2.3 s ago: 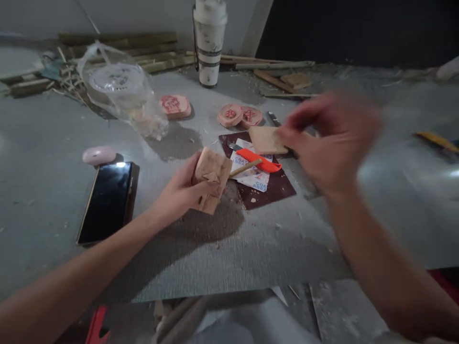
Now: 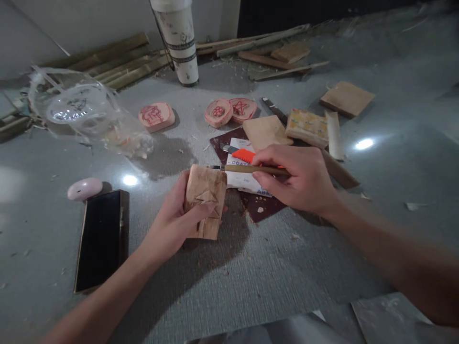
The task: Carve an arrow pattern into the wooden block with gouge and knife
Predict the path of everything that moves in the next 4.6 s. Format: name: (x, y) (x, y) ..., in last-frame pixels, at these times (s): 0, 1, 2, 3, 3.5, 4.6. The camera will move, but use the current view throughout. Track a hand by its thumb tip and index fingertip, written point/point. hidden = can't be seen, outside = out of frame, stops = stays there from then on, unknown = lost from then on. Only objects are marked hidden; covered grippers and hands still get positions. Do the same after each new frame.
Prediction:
wooden block with carved arrow: (205, 202) (204, 202) (224, 226) (222, 217) (204, 227) (214, 209)
wooden-handled carving gouge: (251, 169) (244, 181) (253, 194) (252, 201) (238, 224) (249, 208)
left hand: (220, 200)/(207, 175) (218, 201)/(207, 177) (227, 251)/(221, 209) (202, 195)/(200, 186) (206, 190)/(210, 183) (218, 241)/(206, 188)
right hand: (255, 171)/(252, 173) (248, 181)/(252, 186) (254, 190)/(271, 196) (252, 200)/(275, 204) (241, 222)/(261, 226) (250, 209)/(268, 215)

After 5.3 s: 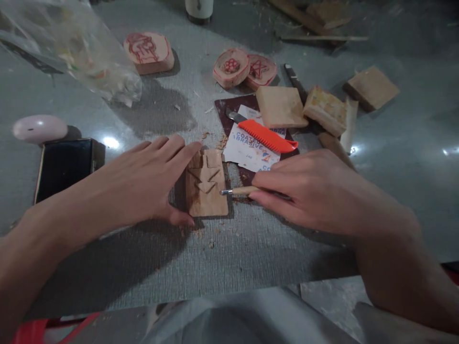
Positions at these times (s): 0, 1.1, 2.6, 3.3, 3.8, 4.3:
left hand: (193, 213)/(201, 152) (195, 215)/(196, 166) (198, 213)/(191, 169) (198, 207)/(189, 168) (198, 217)/(187, 171) (196, 214)/(187, 172)
right hand: (252, 191)/(272, 202) (247, 187)/(260, 198) (258, 194)/(262, 199) (253, 194)/(266, 203) (250, 193)/(267, 202) (243, 194)/(266, 210)

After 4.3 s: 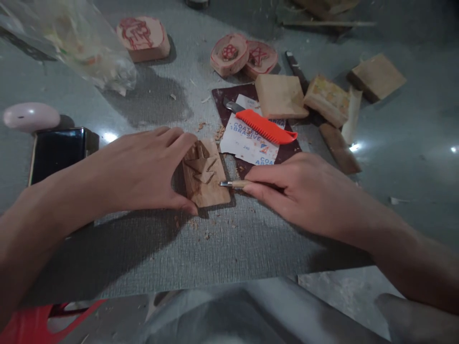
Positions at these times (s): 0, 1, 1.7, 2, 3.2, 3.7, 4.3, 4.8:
wooden block with carved arrow: (205, 174) (209, 176) (209, 177) (208, 176) (202, 162) (198, 161) (198, 161) (202, 163)
wooden-handled carving gouge: (242, 184) (258, 177) (250, 186) (248, 186) (239, 177) (236, 169) (235, 175) (230, 175)
left hand: (193, 206)/(183, 163) (202, 212)/(192, 166) (204, 210)/(194, 164) (199, 207)/(192, 165) (206, 187)/(181, 153) (201, 194)/(165, 154) (209, 196)/(173, 152) (214, 196)/(177, 157)
right hand: (239, 185)/(262, 202) (256, 178)/(271, 194) (248, 185)/(263, 200) (247, 188)/(263, 202) (250, 182)/(251, 191) (250, 180)/(246, 180) (246, 182)/(245, 190) (241, 180)/(243, 191)

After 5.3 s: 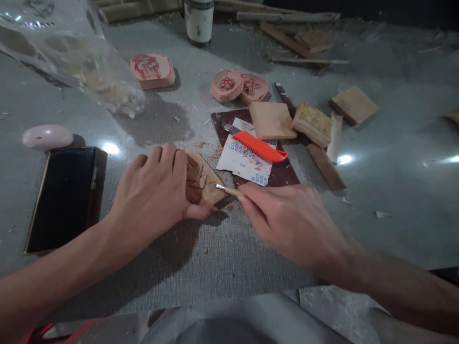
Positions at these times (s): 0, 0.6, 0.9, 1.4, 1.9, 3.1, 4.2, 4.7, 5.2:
wooden block with carved arrow: (201, 179) (201, 177) (202, 179) (202, 181) (204, 184) (204, 186) (210, 199) stops
wooden-handled carving gouge: (235, 192) (232, 190) (227, 186) (232, 196) (235, 189) (246, 181) (244, 204) (242, 205) (239, 205)
left hand: (211, 207)/(182, 176) (210, 205)/(182, 173) (215, 209)/(185, 174) (211, 209)/(186, 173) (208, 218)/(188, 171) (209, 226)/(193, 167) (203, 234)/(212, 165) unknown
right hand: (243, 196)/(248, 205) (243, 195)/(244, 204) (238, 193)/(241, 203) (238, 198)/(242, 205) (244, 187)/(242, 192) (248, 186)/(249, 192) (243, 205)/(266, 215) (240, 208)/(262, 214) (238, 208)/(262, 213)

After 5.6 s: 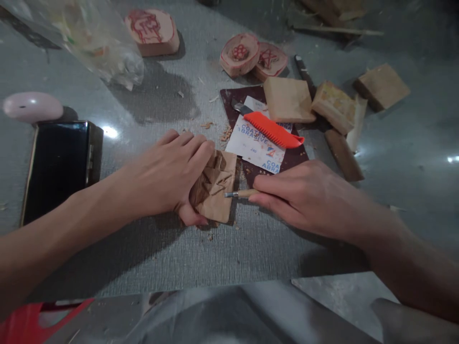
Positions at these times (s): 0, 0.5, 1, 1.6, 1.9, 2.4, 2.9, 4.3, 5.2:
wooden block with carved arrow: (214, 185) (214, 185) (216, 189) (216, 189) (216, 189) (216, 190) (217, 190) (219, 192) (218, 194)
wooden-handled carving gouge: (248, 193) (250, 192) (252, 205) (248, 194) (248, 194) (247, 194) (245, 194) (249, 198) (245, 200)
left hand: (211, 217)/(217, 165) (204, 225)/(203, 164) (197, 219)/(215, 163) (206, 219)/(217, 159) (206, 218)/(217, 161) (206, 222)/(217, 168) (206, 218)/(215, 170) (209, 222)/(219, 171) (209, 223)/(216, 172)
right hand: (248, 195)/(273, 205) (248, 194)/(270, 199) (249, 207)/(273, 207) (249, 197)/(267, 198) (248, 199)/(267, 201) (246, 198)/(268, 200) (244, 199)/(270, 201) (249, 199)/(273, 203) (240, 204)/(260, 208)

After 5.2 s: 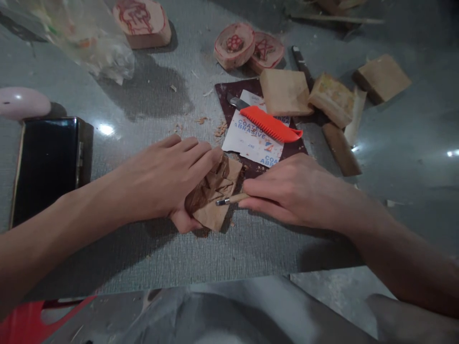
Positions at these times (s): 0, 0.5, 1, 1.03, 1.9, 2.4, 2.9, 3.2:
wooden block with carved arrow: (214, 191) (216, 191) (216, 193) (215, 193) (209, 180) stops
wooden-handled carving gouge: (240, 197) (247, 195) (245, 198) (245, 198) (242, 187) (244, 189) (251, 183) (247, 186)
left hand: (205, 220)/(211, 169) (208, 225)/(214, 169) (206, 221)/(211, 171) (206, 221)/(211, 172) (208, 211)/(204, 159) (208, 209)/(202, 158) (206, 213)/(199, 157) (205, 213)/(199, 156)
right hand: (235, 201)/(255, 204) (244, 197)/(271, 202) (242, 200)/(269, 203) (242, 200)/(269, 202) (238, 189)/(260, 196) (237, 191)/(264, 197) (245, 185)/(267, 192) (243, 188)/(265, 194)

